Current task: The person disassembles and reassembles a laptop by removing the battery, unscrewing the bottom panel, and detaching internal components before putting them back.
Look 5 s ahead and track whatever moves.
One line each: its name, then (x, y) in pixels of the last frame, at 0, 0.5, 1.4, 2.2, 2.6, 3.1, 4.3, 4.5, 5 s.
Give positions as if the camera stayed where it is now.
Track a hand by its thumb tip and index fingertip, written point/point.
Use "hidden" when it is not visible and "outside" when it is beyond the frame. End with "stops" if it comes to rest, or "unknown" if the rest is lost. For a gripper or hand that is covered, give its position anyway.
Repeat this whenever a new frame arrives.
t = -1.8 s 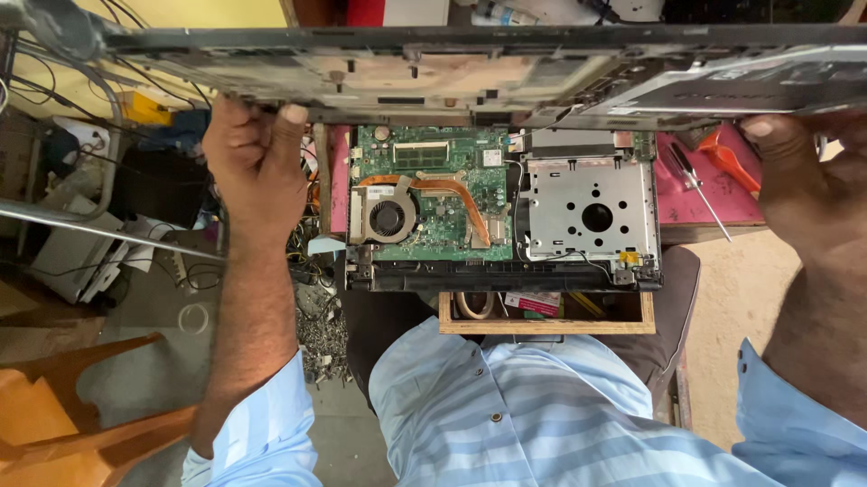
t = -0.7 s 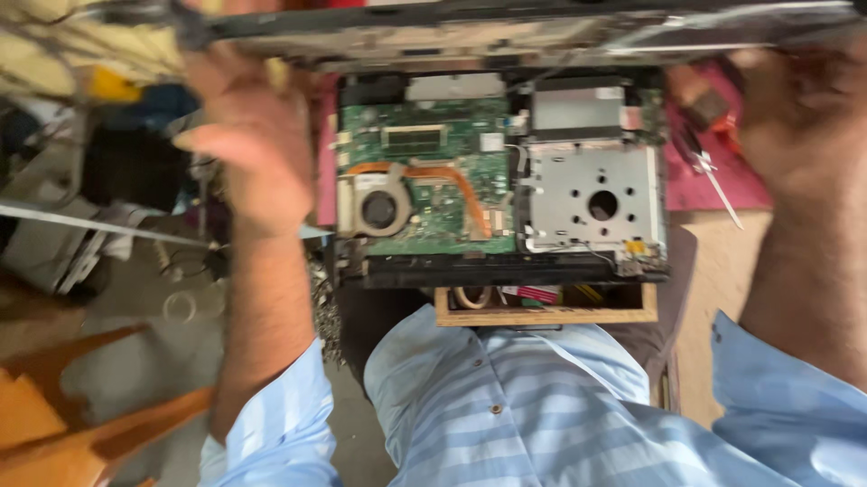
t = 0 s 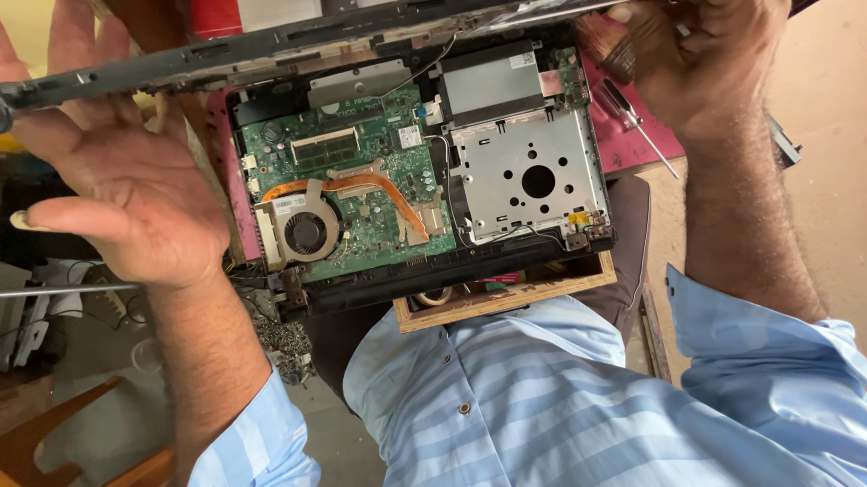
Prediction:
black laptop bottom panel: (339, 43) (339, 63) (414, 103) (404, 118) (399, 132) (414, 132) (413, 140) (415, 144) (426, 156)
left hand: (11, 231)/(4, 67) (69, 236)/(53, 80) (121, 237)/(131, 122) (220, 248)/(183, 199) (242, 270)/(191, 231) (241, 233)/(228, 210) (210, 226)/(207, 211) (201, 229)/(204, 213) (150, 261)/(165, 236)
right hand: outside/(640, 6) (629, 12)/(641, 36) (609, 77)/(617, 47) (600, 145)/(601, 122) (600, 170)/(602, 145) (591, 186)/(599, 137) (585, 246)/(607, 213) (591, 245)/(611, 216) (641, 202)/(674, 187)

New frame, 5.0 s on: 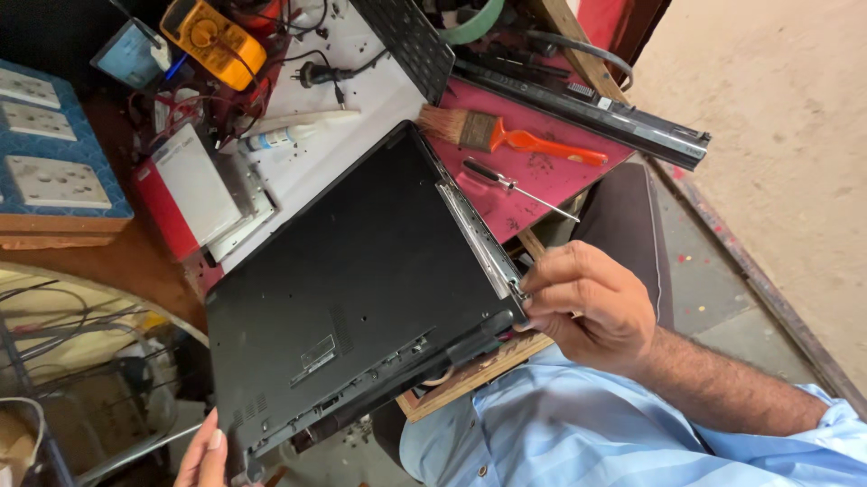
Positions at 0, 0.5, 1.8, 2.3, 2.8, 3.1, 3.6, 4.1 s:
black laptop bottom panel: (363, 291) (353, 306) (333, 330) (344, 333) (344, 314) (345, 311) stops
silver drive caddy with black SSD: hidden hidden (396, 220) (395, 212) (411, 187) (416, 183) (413, 188) (419, 182)
left hand: (218, 441)/(224, 412) (230, 450)/(208, 414) (230, 396)/(231, 381) (251, 389)/(249, 374) (257, 375)/(252, 357) (259, 371)/(250, 353) stops
right hand: (522, 315)/(535, 303) (502, 311)/(495, 282) (392, 211)/(413, 120) (375, 244)/(401, 107) (392, 216)/(384, 90) (393, 208)/(388, 107) (392, 210)/(382, 106) (399, 207)/(402, 102)

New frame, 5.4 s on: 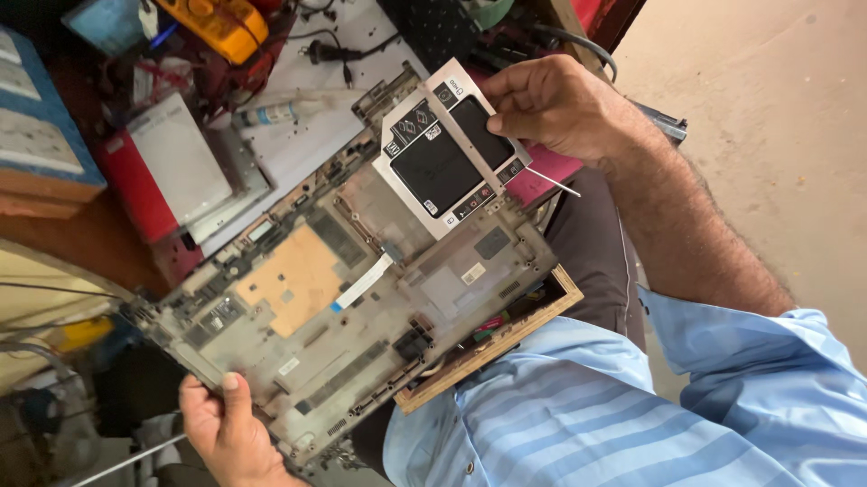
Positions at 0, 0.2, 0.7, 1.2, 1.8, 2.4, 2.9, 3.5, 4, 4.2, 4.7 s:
black laptop bottom panel: (352, 281) (352, 280) (352, 284) (351, 315) (333, 327) (240, 356) (194, 372) (222, 359) (226, 349) (224, 350) (217, 354)
silver drive caddy with black SSD: (451, 149) (456, 142) (469, 136) (485, 171) (484, 181) (585, 127) (553, 184) (537, 196) (541, 196) (541, 196) (500, 174)
left hand: (233, 374)/(219, 360) (230, 378)/(215, 363) (228, 375)/(215, 361) (201, 416)/(194, 394) (181, 434)/(179, 416) outside/(133, 469) (147, 469)/(140, 455) (123, 486)/(112, 471) outside/(104, 472) (111, 481)/(97, 467) outside/(98, 485)
right hand: (491, 123)/(472, 98) (498, 117)/(480, 93) (514, 113)/(494, 87) (510, 158)/(495, 142) (514, 169)/(499, 154) (626, 135)/(618, 84) (580, 203)/(612, 190) (560, 211)/(586, 198) (559, 199)/(588, 196) (559, 203)/(587, 197) (532, 193)/(548, 172)

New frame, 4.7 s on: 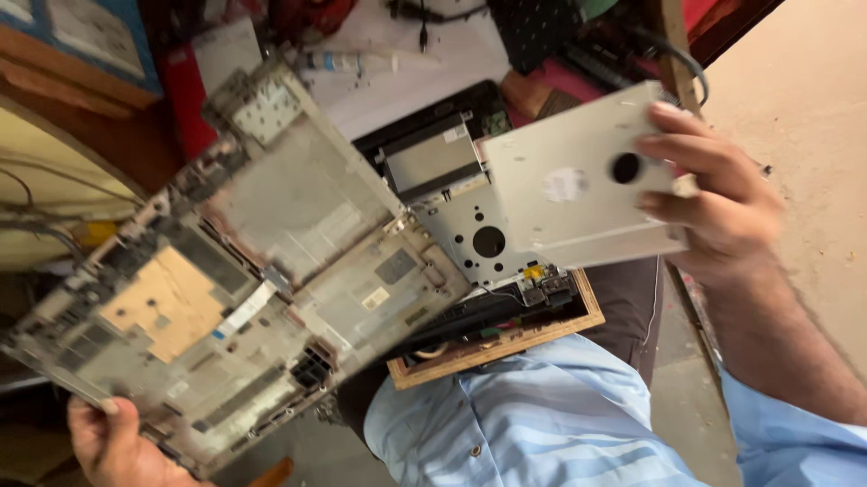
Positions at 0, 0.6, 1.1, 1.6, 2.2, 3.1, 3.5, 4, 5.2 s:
black laptop bottom panel: (247, 284) (292, 282) (297, 249) (304, 239) (320, 244) (304, 273) stops
silver drive caddy with black SSD: (585, 183) (462, 135) (458, 144) (460, 165) stops
screwdriver with black and clear handle: (568, 163) (568, 163) (568, 163) (568, 163) (551, 180) (559, 346) (555, 349) (546, 352) (510, 345)
left hand: (127, 405)/(113, 377) (165, 363)/(171, 351) (173, 322)/(174, 320) (178, 314)/(178, 308) (177, 310)/(183, 311) (194, 457)/(164, 467) (440, 403)/(417, 396) (532, 360)/(512, 316) (553, 331)/(533, 291)
right hand: (618, 214)/(646, 197) (494, 147)/(498, 142) (522, 153)/(481, 136) (636, 245)/(634, 233) (556, 181)/(568, 145) (613, 343)/(644, 325) (609, 350)/(635, 328) (592, 349)/(617, 325) (589, 350)/(561, 326)

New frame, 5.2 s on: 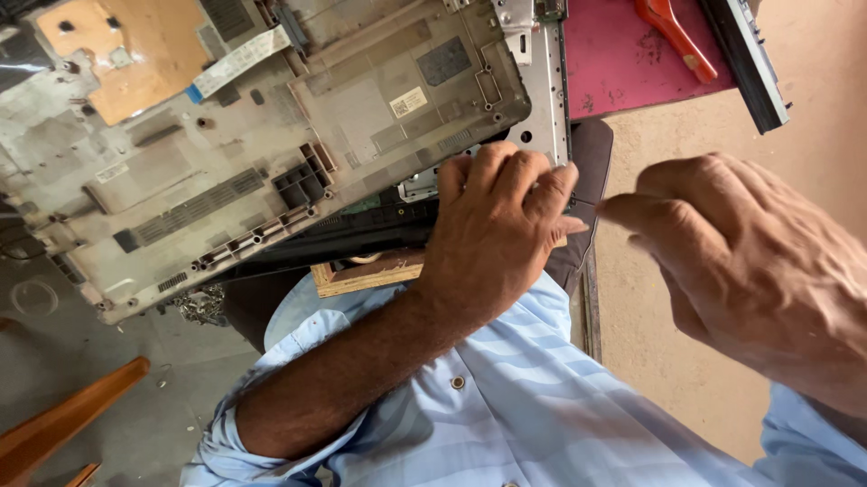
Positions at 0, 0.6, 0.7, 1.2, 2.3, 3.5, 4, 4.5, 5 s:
screwdriver with black and clear handle: (596, 206) (601, 220) (615, 223) (622, 225) (616, 224) (677, 232) (588, 219) (585, 218) (632, 257)
left hand: (568, 223)/(566, 172) (554, 205)/(542, 210) (555, 207)/(543, 210) (553, 202)/(545, 208) (565, 205)/(554, 211) (535, 246)/(541, 209) (520, 244)/(527, 203) (519, 246)/(520, 208) (531, 254)/(521, 213)
right hand: (634, 240)/(620, 207) (620, 247)/(619, 216) (609, 253)/(623, 214) (630, 245)/(632, 204) (640, 250)/(627, 224) (643, 221)/(647, 198) (561, 233)/(565, 185) (562, 233)/(567, 186) (647, 268)/(692, 234)

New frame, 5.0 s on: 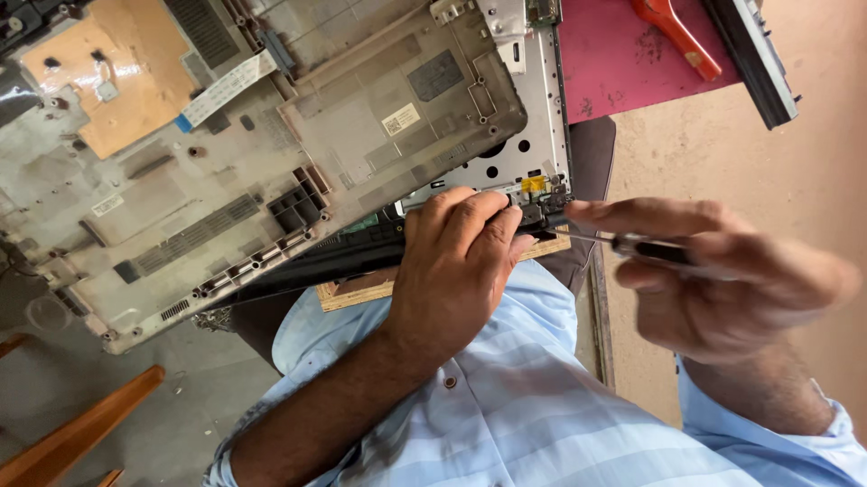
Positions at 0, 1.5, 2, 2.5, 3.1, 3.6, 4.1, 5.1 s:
screwdriver with black and clear handle: (630, 246) (584, 225) (570, 233) (579, 233) (575, 231) (563, 229) (578, 225) (570, 224)
left hand: (530, 249)/(518, 207) (532, 238)/(525, 204) (517, 223)/(516, 216) (518, 227)/(519, 212) (516, 230)/(522, 206) (514, 227)/(517, 212) (520, 225)/(517, 205) (525, 224)/(516, 200)
right hand: (647, 258)/(690, 219) (592, 272)/(585, 215) (604, 269)/(590, 231) (617, 260)/(596, 223) (613, 235)/(583, 231) (592, 272)/(577, 238) (593, 255)/(564, 230) (603, 241)/(552, 239)

